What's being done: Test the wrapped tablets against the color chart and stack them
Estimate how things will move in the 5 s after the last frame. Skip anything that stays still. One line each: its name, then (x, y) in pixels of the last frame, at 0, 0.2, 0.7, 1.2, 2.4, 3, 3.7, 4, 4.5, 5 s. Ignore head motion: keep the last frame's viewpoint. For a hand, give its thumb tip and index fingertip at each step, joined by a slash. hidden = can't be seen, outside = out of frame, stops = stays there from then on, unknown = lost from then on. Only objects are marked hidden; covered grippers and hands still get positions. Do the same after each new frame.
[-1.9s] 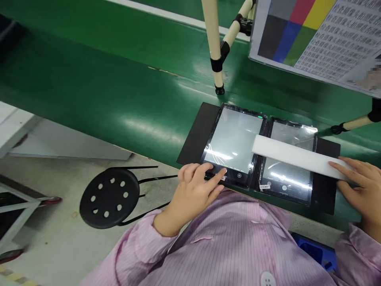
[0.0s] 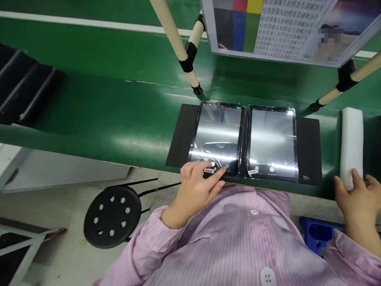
white foam strip: (352, 151) (365, 169) stops
plastic-wrapped black tablet: (218, 139) (218, 139) (218, 139) (218, 141) (243, 71) (287, 66) (283, 62) (253, 71) (260, 119) (211, 140)
left hand: (222, 180)/(225, 169) (217, 180)/(217, 166) (186, 165)/(178, 163) (192, 149)/(199, 144) (185, 152)/(185, 123) (254, 160)/(181, 105) (236, 165)/(190, 110) (185, 145)/(178, 112) (194, 149)/(189, 122) (186, 137)/(188, 127)
right hand: (334, 178)/(352, 164) (314, 177)/(310, 165) (308, 181)/(294, 169) (293, 172)/(282, 166) unknown

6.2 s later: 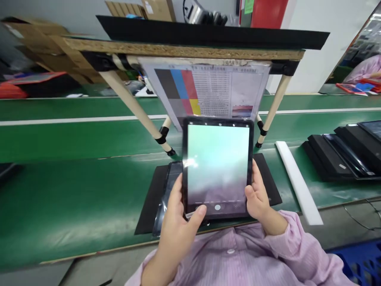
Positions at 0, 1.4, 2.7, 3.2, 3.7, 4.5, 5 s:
plastic-wrapped black tablet: (167, 197) (167, 197) (167, 197) (167, 197) (167, 197) (167, 197) (187, 199)
plastic-wrapped black tablet: (217, 168) (214, 142) (239, 182) (236, 182) (236, 182) (236, 182) (246, 186)
long black tray: (154, 199) (154, 199) (154, 199) (154, 199) (154, 199) (154, 199) (219, 195)
left hand: (201, 200)/(182, 177) (217, 200)/(150, 180) (217, 184)/(215, 174) (186, 198)/(189, 185) (176, 197)/(179, 189) (172, 196)/(173, 188) (164, 199)/(155, 208)
right hand: (246, 182)/(247, 157) (243, 156)/(228, 150) (264, 151)/(259, 144) (237, 180)/(232, 179) (255, 179)/(248, 177) (276, 178)/(273, 175) (278, 189)/(278, 187)

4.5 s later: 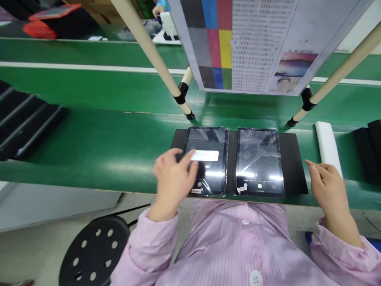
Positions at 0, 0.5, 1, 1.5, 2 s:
plastic-wrapped black tablet: (206, 161) (207, 169) (366, 192) outside outside
plastic-wrapped black tablet: (259, 162) (271, 169) outside outside outside
long black tray: (232, 163) (238, 171) outside outside outside
left hand: (191, 162)/(192, 154) (184, 163)/(176, 168) (292, 173)/(269, 159) outside/(378, 153) (356, 191)/(351, 184)
right hand: (308, 167)/(302, 162) (310, 181)/(306, 177) outside outside outside

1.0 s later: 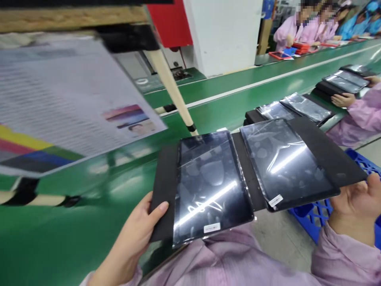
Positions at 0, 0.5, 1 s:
plastic-wrapped black tablet: (210, 185) (284, 108) (285, 115)
plastic-wrapped black tablet: (286, 162) (324, 97) (310, 103)
long black tray: (248, 172) (303, 101) (297, 108)
left hand: (174, 200)/(169, 193) (261, 132)/(252, 132) (256, 166)/(254, 161)
right hand: (367, 169)/(339, 158) (359, 113)/(361, 107) (318, 131)/(308, 128)

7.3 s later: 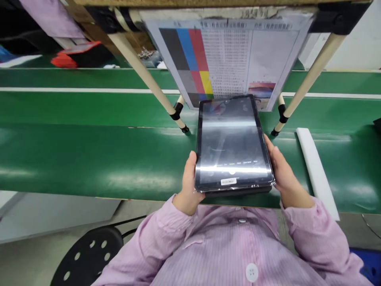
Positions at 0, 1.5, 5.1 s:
plastic-wrapped black tablet: (232, 143) (155, 157) (187, 154)
small black pad: (235, 191) (204, 171) hidden
left hand: (192, 150)/(215, 155) (111, 162)/(131, 157) (222, 185)/(232, 178)
right hand: (272, 145)/(259, 134) (176, 167)/(206, 139) unknown

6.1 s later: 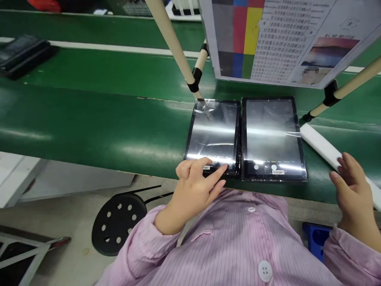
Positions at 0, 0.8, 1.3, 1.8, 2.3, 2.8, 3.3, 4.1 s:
white foam strip: (336, 161) (356, 177) stops
plastic-wrapped black tablet: (213, 137) (208, 136) (209, 135) (237, 114) (270, 100) (285, 82) (244, 113) (205, 135)
left hand: (219, 177)/(225, 167) (192, 162)/(180, 138) (187, 137)/(190, 133) (170, 166)/(176, 135) (247, 168)/(189, 122) (255, 175)/(187, 125) (192, 153)/(190, 125) (166, 143)/(169, 125)
right hand: (327, 172)/(344, 154) (312, 160)/(321, 141) (282, 162)/(284, 138) (308, 154)/(291, 106) (358, 130)/(294, 112) (347, 125)/(297, 95) (357, 154)/(327, 84) outside/(374, 68)

